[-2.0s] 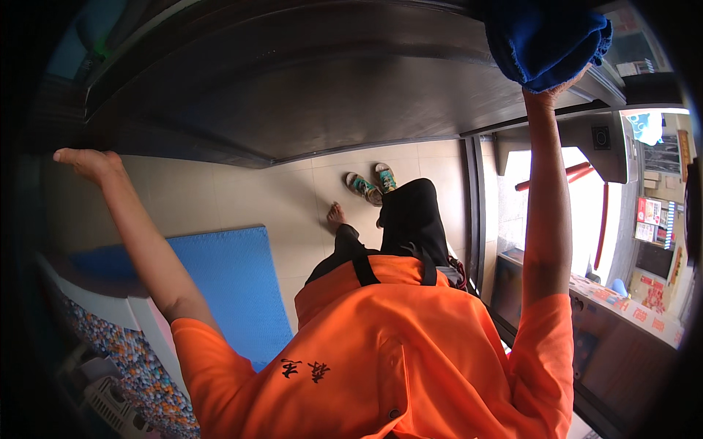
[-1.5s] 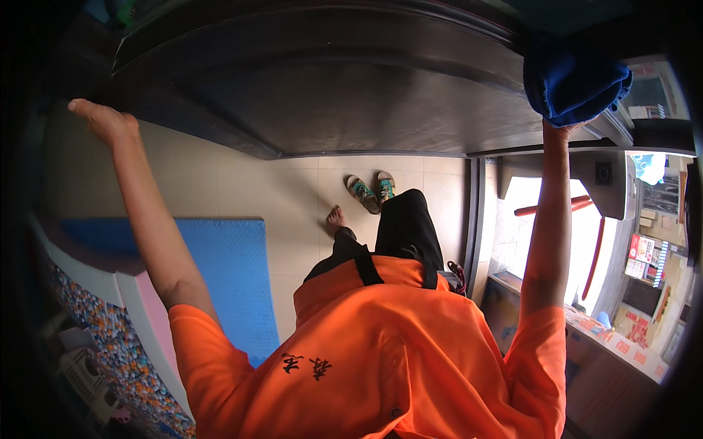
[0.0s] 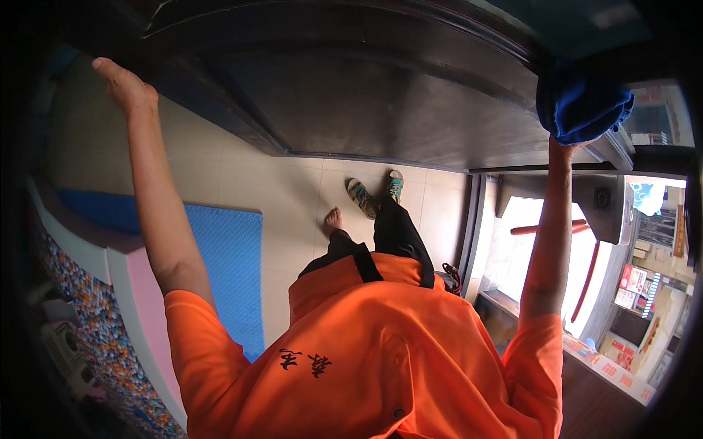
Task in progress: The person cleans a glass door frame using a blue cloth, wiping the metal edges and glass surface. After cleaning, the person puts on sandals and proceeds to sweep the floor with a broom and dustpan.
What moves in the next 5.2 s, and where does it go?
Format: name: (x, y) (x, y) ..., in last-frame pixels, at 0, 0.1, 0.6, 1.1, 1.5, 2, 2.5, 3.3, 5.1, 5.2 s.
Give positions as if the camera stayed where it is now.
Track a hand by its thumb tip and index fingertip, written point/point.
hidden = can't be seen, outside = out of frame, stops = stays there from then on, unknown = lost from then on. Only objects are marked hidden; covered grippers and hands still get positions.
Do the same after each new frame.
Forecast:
right hand: (565, 116)/(612, 114) (568, 115)/(613, 113) (553, 112)/(604, 117) (553, 114)/(603, 118) (553, 112)/(600, 114) (549, 107)/(597, 109) (550, 107)/(595, 108) (554, 112)/(595, 111) (554, 110)/(588, 107) (555, 110)/(588, 106)

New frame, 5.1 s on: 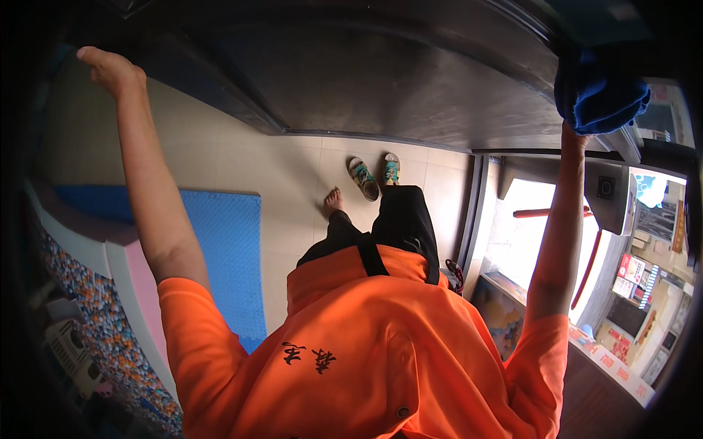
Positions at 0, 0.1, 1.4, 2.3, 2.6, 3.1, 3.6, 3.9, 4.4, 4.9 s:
blue cloth: (600, 94) (601, 95) (598, 96) (599, 98) (597, 94) hidden hidden hidden (511, 196) (434, 302)
left hand: (84, 58)/(99, 48) (85, 57)/(98, 48) (81, 54)/(94, 53) (84, 53)/(96, 48) (85, 53)/(96, 50) (84, 52)/(101, 52) (84, 53)/(99, 53) (147, 73)/(144, 68) (303, 196)/(304, 196) (364, 132)/(366, 111)
right hand: (568, 97)/(601, 97) (568, 97)/(602, 97) (567, 94)/(594, 91) stops

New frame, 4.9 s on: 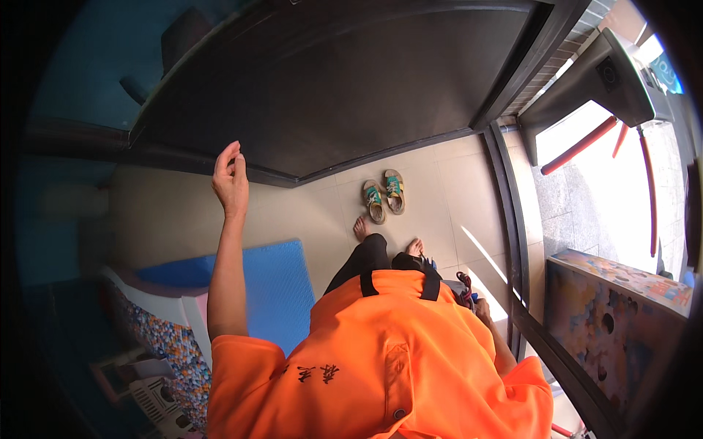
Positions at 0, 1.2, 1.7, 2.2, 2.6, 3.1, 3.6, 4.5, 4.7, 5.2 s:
blue cloth: (467, 299) (435, 261) (447, 254) (458, 248) (448, 267) (446, 263) (443, 263) (438, 259) (439, 257) (449, 215)
left hand: (239, 155)/(238, 143) (111, 139)/(98, 163) (111, 146)/(100, 162) (115, 152)/(102, 159) (115, 145)/(106, 161) (114, 145)/(108, 159) (116, 145)/(109, 159) (117, 143)/(104, 167) stops
right hand: (467, 303)/(473, 307) (432, 264)/(428, 261) (427, 283)/(429, 284) (453, 250)/(459, 249) (443, 273)/(444, 270) (443, 272)/(447, 270) (439, 272)/(444, 271) (435, 266)/(439, 264) (435, 264)/(438, 263) (463, 212)/(461, 208)

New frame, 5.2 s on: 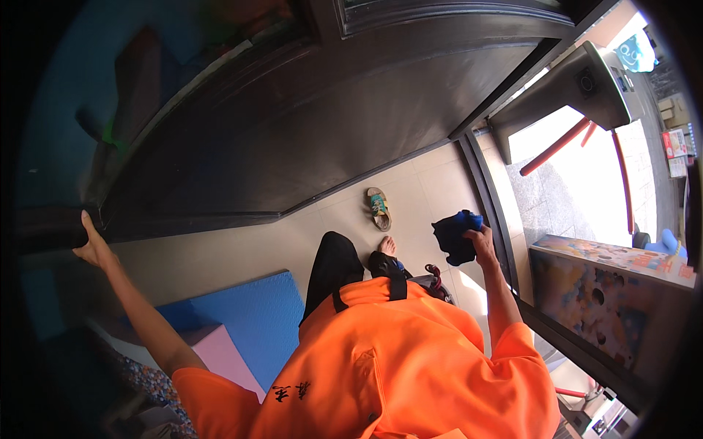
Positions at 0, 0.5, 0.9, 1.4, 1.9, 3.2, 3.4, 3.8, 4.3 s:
blue cloth: (456, 236) (474, 2) (519, 1) (528, 34) (528, 28) (527, 96) (506, 90) (484, 100) (342, 95)
left hand: (87, 211)/(77, 237) (78, 244)/(82, 237) (70, 241)/(76, 224) (69, 246)/(75, 238) (70, 245)/(75, 235) (99, 276)/(102, 257) (111, 299)/(111, 280) (108, 296)/(108, 275) (65, 225)/(74, 207)
right hand: (469, 232)/(465, 227) (472, 35)/(474, 2) (522, 23)/outside (527, 14)/outside (531, 17)/outside (530, 95)/(534, 89) (516, 90)/(525, 74) (479, 117)/(489, 90) (345, 119)/(344, 85)

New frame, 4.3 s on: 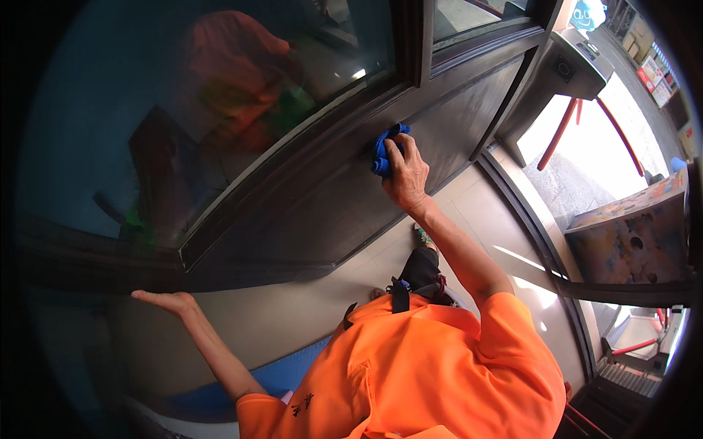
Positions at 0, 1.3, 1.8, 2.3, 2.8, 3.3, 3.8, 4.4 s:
blue cloth: (387, 150) (391, 101) (307, 134) (215, 222) (157, 212) (171, 298) (169, 279) (165, 269)
left hand: (134, 294)/(136, 279) (141, 271)/(149, 263) (142, 272)/(147, 263) (146, 267)/(151, 254) (150, 268)/(169, 269) (213, 286)/(216, 278) (292, 328)/(297, 324) (341, 333)/(348, 330)
right hand: (392, 169)/(387, 142) (392, 100)/(394, 68) (301, 159)/(287, 132) (224, 237)/(198, 222) (173, 225)/(146, 201) (150, 293)/(140, 286) (148, 282)/(141, 270) (139, 271)/(136, 259)

